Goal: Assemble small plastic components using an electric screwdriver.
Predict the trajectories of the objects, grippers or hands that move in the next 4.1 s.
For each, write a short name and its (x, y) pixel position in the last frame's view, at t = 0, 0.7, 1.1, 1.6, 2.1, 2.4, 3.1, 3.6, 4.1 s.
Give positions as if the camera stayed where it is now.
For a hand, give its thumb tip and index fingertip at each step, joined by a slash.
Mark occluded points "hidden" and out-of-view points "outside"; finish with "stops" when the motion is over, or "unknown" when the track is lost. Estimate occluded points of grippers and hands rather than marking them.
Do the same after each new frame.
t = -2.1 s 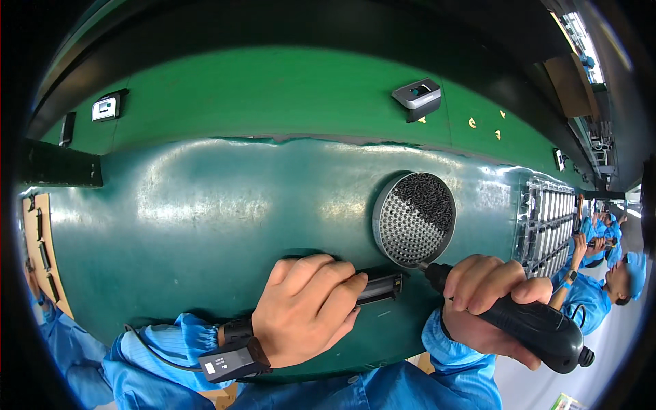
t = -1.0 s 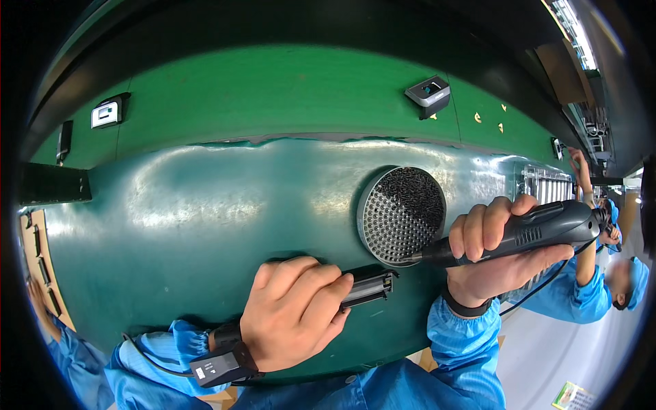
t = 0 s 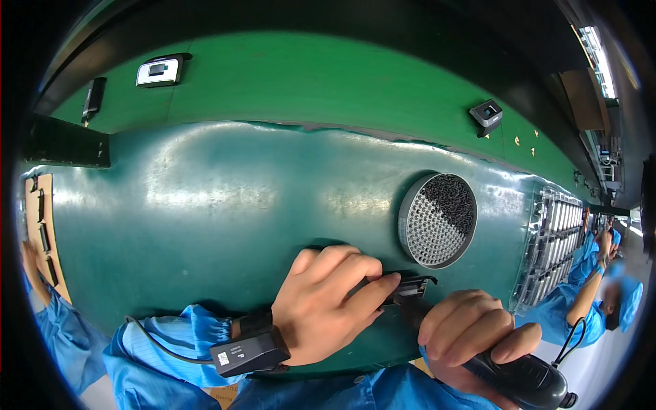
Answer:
black electric screwdriver: (492, 361) (473, 380) (547, 325) (521, 308) (481, 372) (457, 380) outside (556, 298) (537, 229)
black and gray plastic housing: (395, 287) (391, 289) (383, 295) (370, 292) (370, 294) (365, 293) (355, 296) (355, 304) (353, 311)
left hand: (369, 314)/(393, 281) (369, 311)/(391, 281) (361, 317)/(380, 284) (346, 320)/(361, 286) (344, 319)/(366, 284) (340, 320)/(363, 285) (331, 320)/(353, 286) (332, 322)/(355, 292) (329, 319)/(339, 298)
right hand: outside/(503, 352) outside/(464, 355) (565, 379)/(575, 304) (545, 369)/(530, 277) outside/(511, 362) outside/(460, 363) outside/(394, 405) (597, 328)/(589, 272) (575, 254)/(549, 203)

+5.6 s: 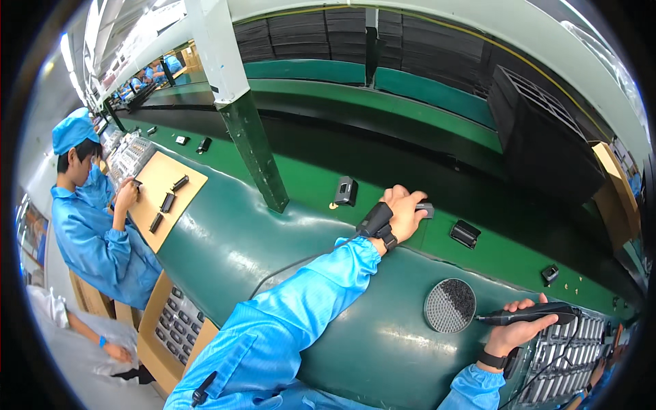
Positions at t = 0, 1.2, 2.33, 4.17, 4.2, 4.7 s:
black electric screwdriver: (528, 315) (493, 335) (457, 362) (483, 340) (483, 339) (482, 332)
black and gray plastic housing: (420, 210) (382, 331) (385, 337) (390, 329) stops
left hand: (422, 212)/(423, 196) (366, 341)/(374, 335) (366, 353)/(388, 342) (371, 348)/(391, 326) stops
right hand: (557, 319)/(542, 296) (513, 368)/(503, 316) (466, 405)/(468, 352) (493, 385)/(494, 321) (493, 382)/(493, 319) (500, 374)/(495, 310)

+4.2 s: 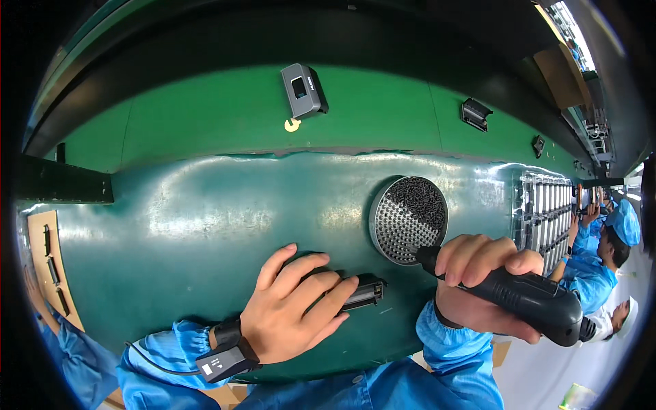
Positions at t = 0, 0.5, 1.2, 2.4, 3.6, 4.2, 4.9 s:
black electric screwdriver: (507, 290) (502, 277) (464, 350) (506, 302) (409, 371) (374, 380) (476, 295)
black and gray plastic housing: (351, 292) (350, 290) (340, 289) (349, 290) (338, 292) (326, 293) (316, 295)
left hand: (337, 317)/(350, 285) (337, 317)/(350, 285) (334, 314)/(346, 284) (333, 315)/(348, 286) (332, 323)/(349, 284) (328, 315)/(344, 284) (312, 326)/(325, 289)
right hand: (533, 351)/(521, 261) (540, 338)/(520, 244) outside/(486, 351) (528, 370)/(531, 285) outside/(414, 378) (333, 380)/(367, 359) (516, 362)/(492, 259)

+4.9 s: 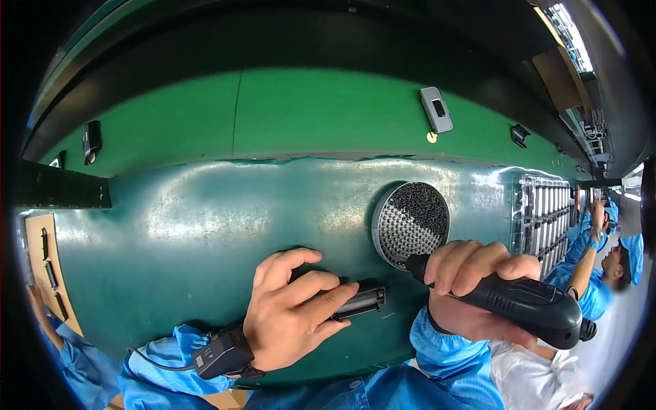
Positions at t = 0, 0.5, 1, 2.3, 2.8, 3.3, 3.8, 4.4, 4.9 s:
black electric screwdriver: (497, 295) (485, 304) (409, 383) (392, 393) (531, 254) (515, 264) (510, 271) (519, 313) (497, 310)
black and gray plastic housing: (352, 299) (355, 298) (372, 295) (365, 288) (252, 139) (340, 85) stops
black and gray plastic housing: (91, 139) (91, 139) (91, 139) (91, 139) (91, 139) (126, 120) (142, 103) (327, 311) (336, 323)
left hand: (336, 327)/(352, 292) (335, 327)/(348, 292) (330, 328)/(349, 292) (328, 325)/(344, 287) (237, 175)/(227, 121) (139, 119)/(115, 113) (145, 107)/(128, 88) (325, 334)/(347, 319) (328, 331)/(336, 309)
right hand: (529, 352)/(513, 265) (511, 372)/(502, 281) outside/(403, 383) outside/(374, 367) (560, 286)/(549, 230) (547, 294)/(522, 236) (531, 315)/(493, 243) (556, 341)/(536, 290) (530, 340)/(491, 291)

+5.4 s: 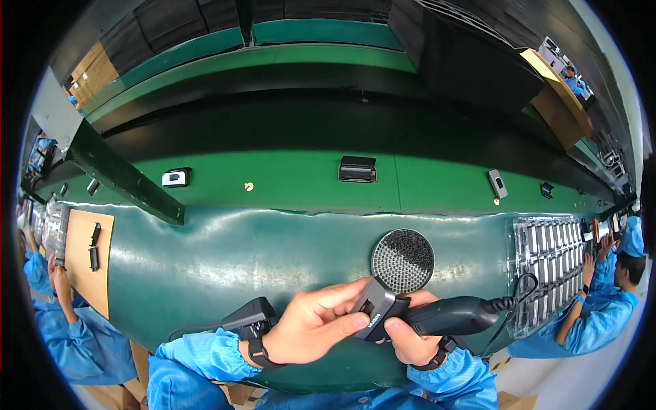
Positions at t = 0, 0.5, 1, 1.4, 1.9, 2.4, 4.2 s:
black electric screwdriver: (441, 318) (439, 324) (520, 317) (520, 378) (455, 358) (441, 369) (463, 355)
black and gray plastic housing: (377, 310) (376, 315) (333, 306) (336, 310) (332, 321) (324, 320) (331, 332)
left hand: (363, 322)/(375, 277) (360, 337)/(377, 285) (328, 326)/(342, 309) (328, 330)/(335, 307) (331, 335)/(339, 312) (320, 338)/(334, 319) (481, 366)/(480, 340)
right hand: (387, 325)/(389, 302) (381, 337)/(386, 316) (554, 329)/(540, 315) outside/(546, 398) (432, 358)/(438, 387) (435, 387)/(431, 394) (463, 375)/(451, 351)

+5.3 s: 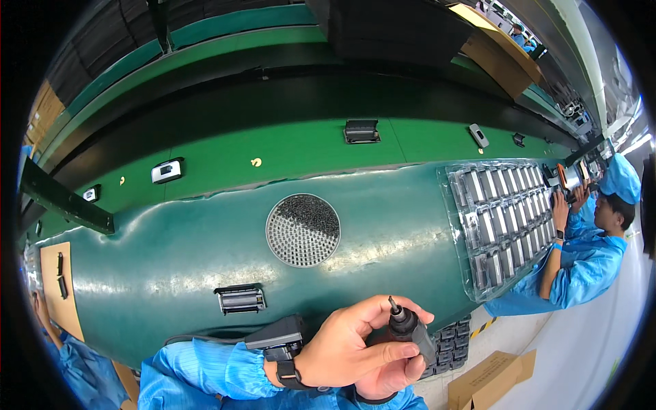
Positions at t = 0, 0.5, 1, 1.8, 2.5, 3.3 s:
black electric screwdriver: (408, 331) (408, 341) (406, 345) (400, 341) stops
left hand: (410, 351)/(419, 309) (410, 352)/(412, 317) (411, 349)/(408, 320) (413, 340)/(405, 317) stops
right hand: (419, 350)/(424, 316) (391, 366)/(411, 341) (381, 369)/(407, 346) unknown

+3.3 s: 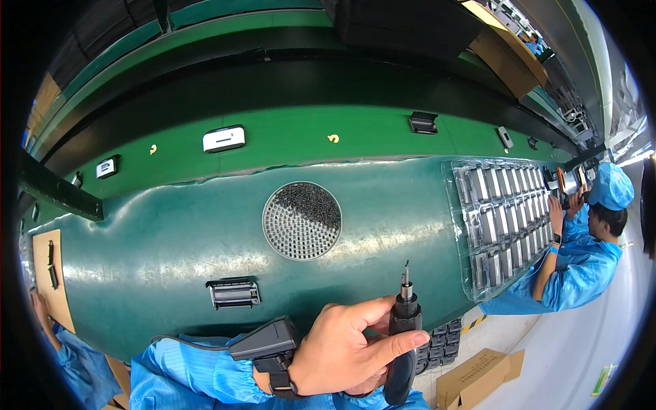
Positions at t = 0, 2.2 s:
black electric screwdriver: (404, 341) (398, 366)
left hand: (421, 339)/(414, 313) (411, 375)/(398, 349)

